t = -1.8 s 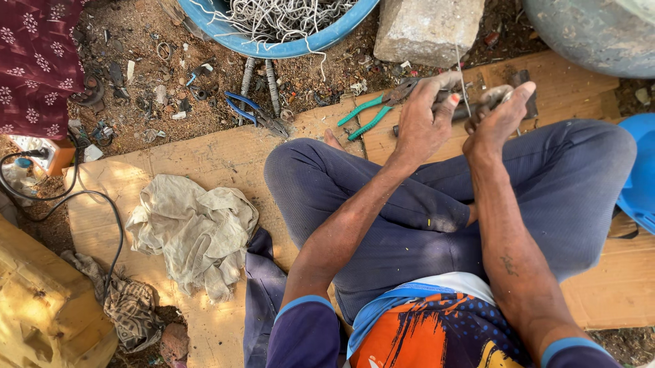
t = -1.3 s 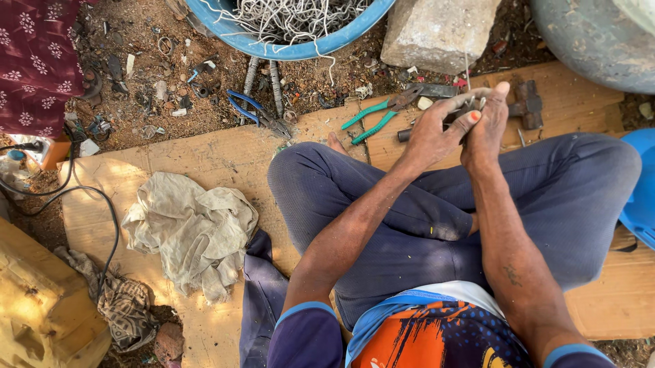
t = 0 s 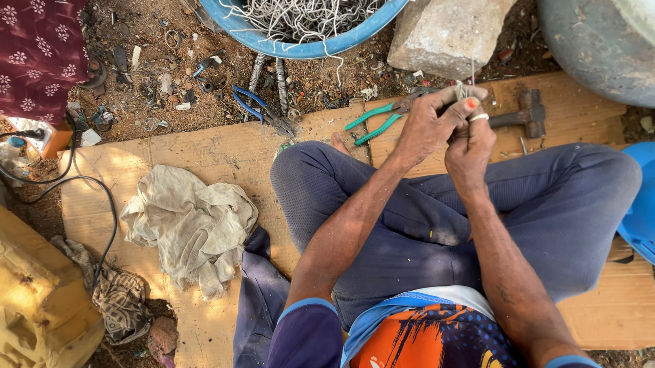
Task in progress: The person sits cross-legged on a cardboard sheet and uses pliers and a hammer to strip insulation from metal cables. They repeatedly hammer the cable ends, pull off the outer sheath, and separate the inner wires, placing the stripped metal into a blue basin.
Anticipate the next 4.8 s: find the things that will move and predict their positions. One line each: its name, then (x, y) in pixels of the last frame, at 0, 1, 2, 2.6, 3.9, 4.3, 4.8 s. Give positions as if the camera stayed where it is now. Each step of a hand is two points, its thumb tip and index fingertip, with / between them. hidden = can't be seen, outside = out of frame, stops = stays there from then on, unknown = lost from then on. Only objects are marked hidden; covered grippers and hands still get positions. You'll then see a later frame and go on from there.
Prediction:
thin straight metal wire: (473, 90) (474, 119) (477, 126) (467, 113) (477, 92) (475, 115) (481, 124)
left hand: (470, 105)/(480, 96) (408, 73)/(423, 64) (471, 132)/(476, 123) (449, 130)/(449, 127) (477, 86)/(478, 82) (452, 127)/(461, 118) (468, 122)/(480, 112)
right hand: (463, 115)/(460, 105) outside (387, 170)/(385, 164) (386, 171)/(386, 164) (482, 115)/(478, 108) (468, 131)/(470, 127) (491, 125)/(488, 123)

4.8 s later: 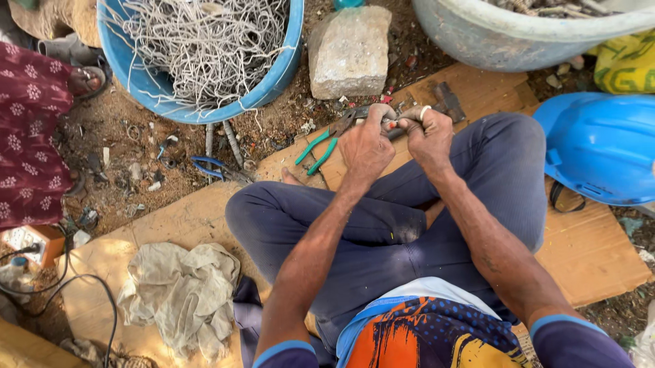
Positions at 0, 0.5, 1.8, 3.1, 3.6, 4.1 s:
thin straight metal wire: (395, 121) (413, 113) hidden hidden outside hidden
left hand: (383, 122)/(387, 111) (407, 111)/(405, 109) (369, 99)/(364, 82) (496, 124)/(497, 89) outside outside
right hand: (405, 119)/(401, 118) (419, 110)/(418, 116) (400, 126)/(380, 124) (534, 102)/(490, 110) outside outside

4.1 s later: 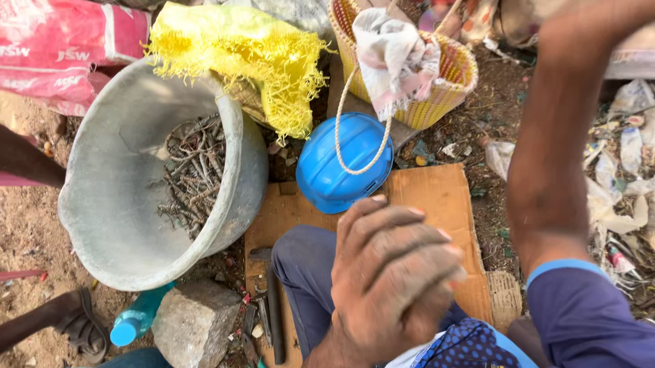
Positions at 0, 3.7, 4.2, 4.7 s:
large grey plastic basin: (162, 174) (308, 62) (309, 59) (295, 42)
left hand: (458, 267)/(450, 252) (335, 128)/(343, 125) (335, 134)/(342, 128) (322, 116)/(324, 108)

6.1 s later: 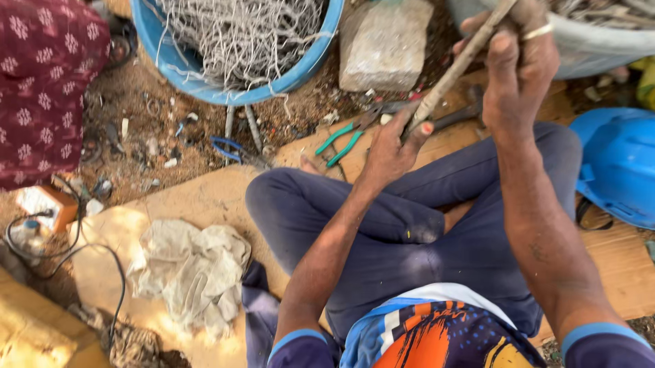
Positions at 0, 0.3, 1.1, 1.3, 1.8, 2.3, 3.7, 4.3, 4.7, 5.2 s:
long ribbed cable piece: (458, 63) (403, 68) (406, 68) (398, 68) (392, 98) (372, 91) (373, 92) (370, 92) (375, 91) (382, 84)
metal hammer with dark handle: (452, 118) (452, 118) (452, 118) (452, 118) (455, 112) (453, 116) (454, 85) (456, 82) (451, 82) (508, 55)
left hand: (426, 125)/(420, 100) (389, 112)/(394, 105) (397, 119)/(404, 126) (395, 114)/(402, 122) (393, 111)/(398, 117) (367, 106)/(366, 116) (357, 114)/(358, 110) (361, 112)/(357, 111) (362, 112)/(358, 109) (369, 100)/(374, 106)
right hand: (502, 47)/(496, 0) (448, 45)/(428, 38) (429, 3)/(413, 20) (411, 12)/(404, 19) (442, 117)/(449, 117) (453, 107)/(457, 110) (442, 62)/(445, 40) (452, 72)/(464, 38) (442, 73)/(453, 33) (500, 41)/(529, 2)

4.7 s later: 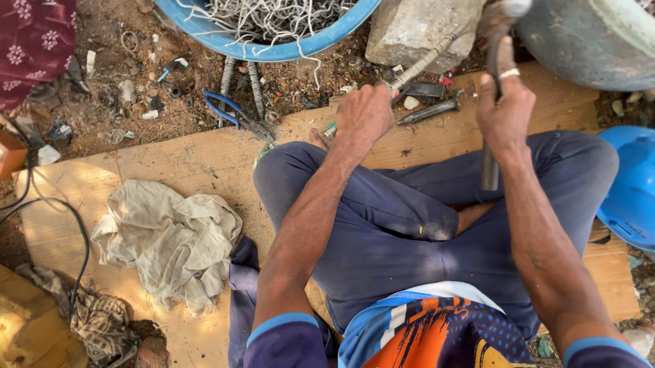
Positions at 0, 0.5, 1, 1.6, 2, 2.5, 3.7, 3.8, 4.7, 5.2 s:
long ribbed cable piece: (401, 80) (411, 73) (416, 72) (408, 67) (412, 70) (408, 63) (402, 64) (397, 64) (397, 78) (391, 73)
metal hammer with dark handle: (494, 87) (602, 73) (578, 95) (481, 76) (558, 45) (552, 47) (483, 78) (491, 81) (491, 144) (481, 123)
left hand: (384, 101)/(378, 97) (395, 89)/(397, 96) (406, 87)/(403, 97) (397, 84)/(396, 105) (401, 82)/(398, 94) (396, 80)/(392, 91) (392, 78)/(385, 96) (391, 75)/(387, 84) (394, 87)/(387, 78) (394, 76)/(386, 70)
right hand: (485, 74)/(510, 33) (593, 61)/(633, 20) (556, 93)/(561, 71) (461, 80)/(490, 38) (512, 68)/(563, 31) (501, 74)/(553, 38) (464, 63)/(476, 31) (471, 62)/(467, 53) (485, 120)/(482, 124) (469, 118)/(469, 117)

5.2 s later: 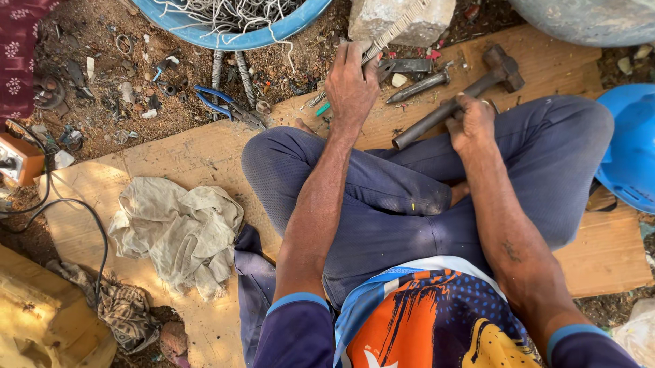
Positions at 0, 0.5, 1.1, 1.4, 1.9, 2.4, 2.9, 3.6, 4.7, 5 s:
long ribbed cable piece: (372, 51) (390, 42) (378, 26) (359, 10) (385, 38) (397, 56) (399, 70) (404, 58) (407, 64) (412, 80)
metal hammer with dark handle: (466, 96) (445, 97) stops
green-handled pliers: (324, 108) (339, 115) (354, 123) (377, 76) (422, 74) (442, 77) (440, 89) (448, 106) (446, 107) (447, 121)
left hand: (376, 54)/(367, 48) (377, 59)/(367, 49) (378, 41)/(370, 34) (368, 36)/(370, 27) (379, 43)/(400, 32) (388, 51)/(403, 30) (391, 50)/(406, 37) (397, 66)/(407, 41) (390, 60)/(405, 99) (395, 74)/(414, 108)
right hand: (462, 94)/(462, 93) (366, 105)/(368, 105) (363, 97)/(370, 98) (396, 87)/(404, 83) (445, 114)/(437, 96) (447, 111)/(453, 79) (458, 109)/(453, 81) (453, 143)/(446, 99) (451, 159)/(421, 108) (460, 167)/(419, 116)

